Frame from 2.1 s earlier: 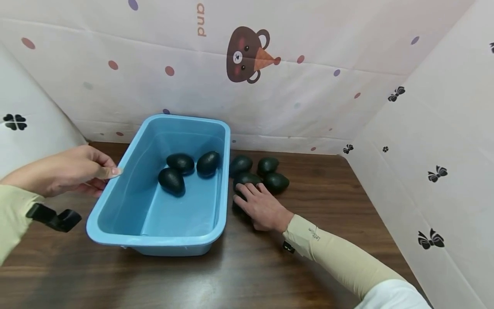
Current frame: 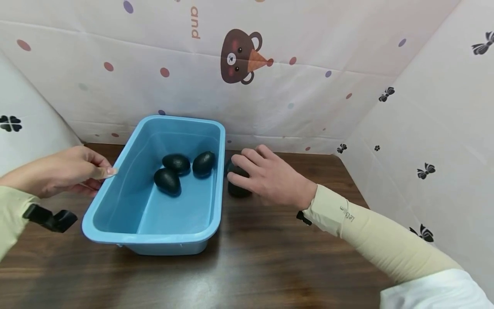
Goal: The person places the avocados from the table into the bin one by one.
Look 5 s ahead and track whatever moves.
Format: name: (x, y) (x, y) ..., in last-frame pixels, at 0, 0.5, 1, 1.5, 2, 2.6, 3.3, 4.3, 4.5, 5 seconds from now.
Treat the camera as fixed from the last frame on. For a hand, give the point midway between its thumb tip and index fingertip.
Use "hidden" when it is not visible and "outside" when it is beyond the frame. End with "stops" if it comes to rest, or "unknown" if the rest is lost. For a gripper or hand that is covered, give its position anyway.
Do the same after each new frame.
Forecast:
dark green avocado: (240, 175) (215, 157) (196, 148) (182, 146) (184, 179) stops
dark green avocado: (239, 189) (239, 189) (239, 189) (239, 189) (239, 189) (239, 189) (238, 186) (243, 183) (245, 181) (244, 176)
right hand: (240, 179) (213, 160) (195, 153) (182, 151) (191, 145) (223, 146) (233, 186) (239, 185) (241, 183) (238, 179)

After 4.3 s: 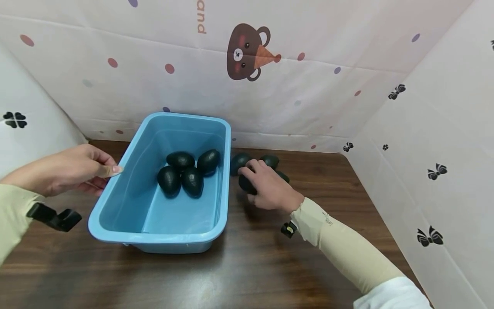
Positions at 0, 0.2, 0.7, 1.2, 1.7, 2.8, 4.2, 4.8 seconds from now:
dark green avocado: (249, 183) (251, 181) (251, 176) (232, 176) (195, 175) (165, 183) (170, 222) (170, 222)
right hand: (244, 184) (246, 182) (244, 179) (222, 178) (187, 181) (155, 195) (172, 158) (265, 168)

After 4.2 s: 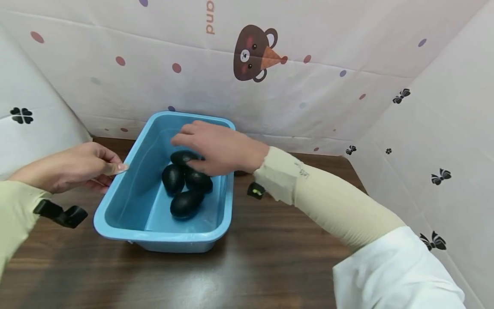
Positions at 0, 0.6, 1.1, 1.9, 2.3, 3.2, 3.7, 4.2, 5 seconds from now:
dark green avocado: hidden (278, 183) (275, 186) (274, 174) (265, 171) (211, 183) (192, 190) (163, 201) (176, 201)
right hand: (179, 157) (269, 169) (271, 187) (269, 180) (259, 172) (204, 190) (186, 198) (157, 215) (127, 221)

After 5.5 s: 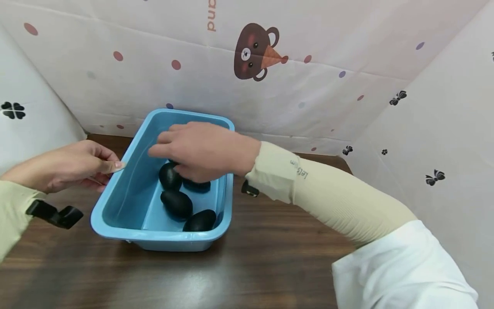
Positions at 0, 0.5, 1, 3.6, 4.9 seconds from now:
dark green avocado: (269, 164) (269, 164) (267, 165) (264, 147) (177, 168)
right hand: (160, 164) (240, 133) (263, 159) (260, 150) (170, 170)

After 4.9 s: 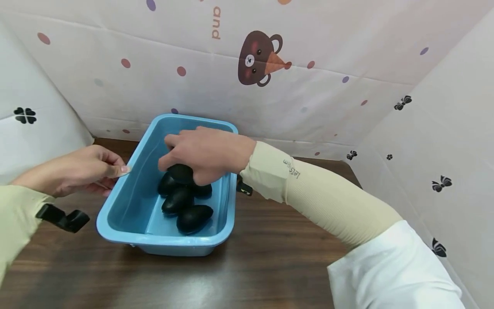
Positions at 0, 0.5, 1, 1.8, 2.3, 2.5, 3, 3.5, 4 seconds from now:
dark green avocado: (182, 173) (201, 184) (205, 216) stops
dark green avocado: (247, 169) (247, 169) (247, 169) (243, 169) (247, 179) (249, 181) (257, 170) (259, 155) (247, 145)
right hand: (175, 174) (200, 189) (214, 165) (242, 168) (245, 180) (247, 183) (256, 172) (256, 161) (241, 152)

